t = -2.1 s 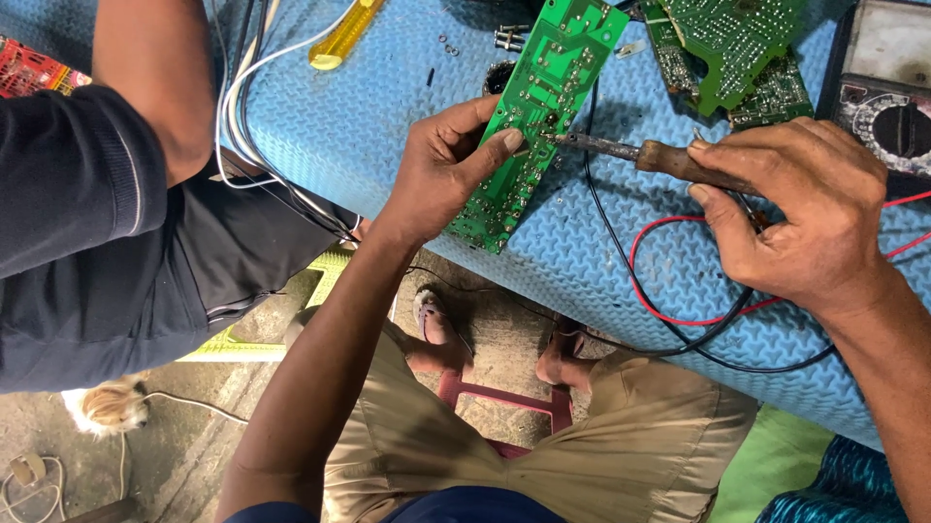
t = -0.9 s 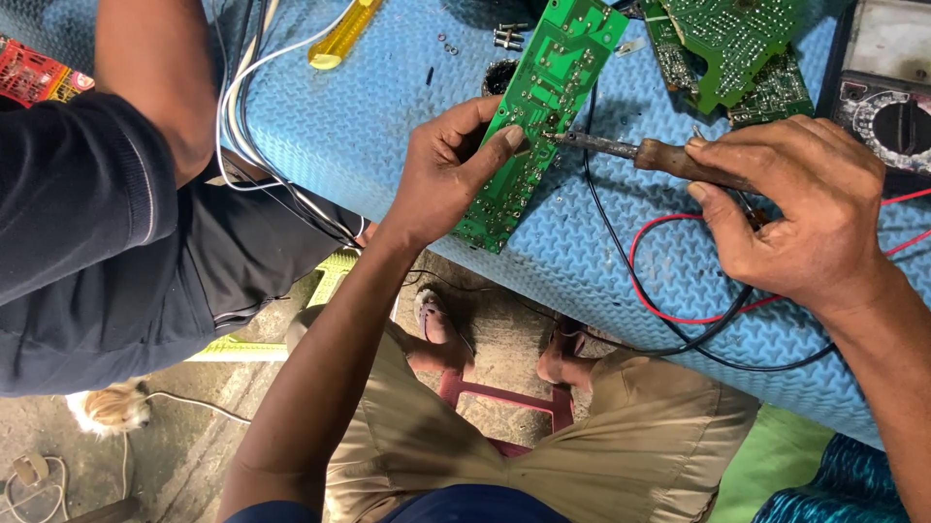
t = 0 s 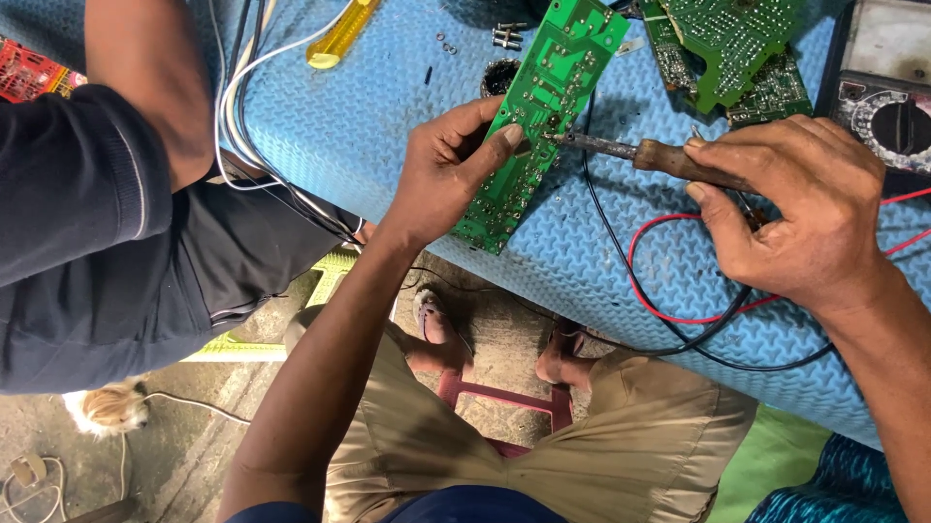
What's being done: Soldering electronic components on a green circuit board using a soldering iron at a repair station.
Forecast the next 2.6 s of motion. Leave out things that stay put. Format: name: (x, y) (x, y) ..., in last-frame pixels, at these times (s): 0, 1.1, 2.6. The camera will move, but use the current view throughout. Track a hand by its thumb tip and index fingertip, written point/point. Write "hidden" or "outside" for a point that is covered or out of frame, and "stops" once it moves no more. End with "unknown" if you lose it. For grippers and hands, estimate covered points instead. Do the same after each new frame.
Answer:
long green circuit board: (540, 119) (540, 118) (516, 113)
soldering iron with brown handle: (659, 157) (663, 157) (681, 139)
left hand: (514, 133)/(531, 110) (515, 129)/(526, 120) (496, 116)/(504, 111)
right hand: (693, 174)/(696, 153) (696, 172)/(699, 153) (712, 167)/(724, 137)

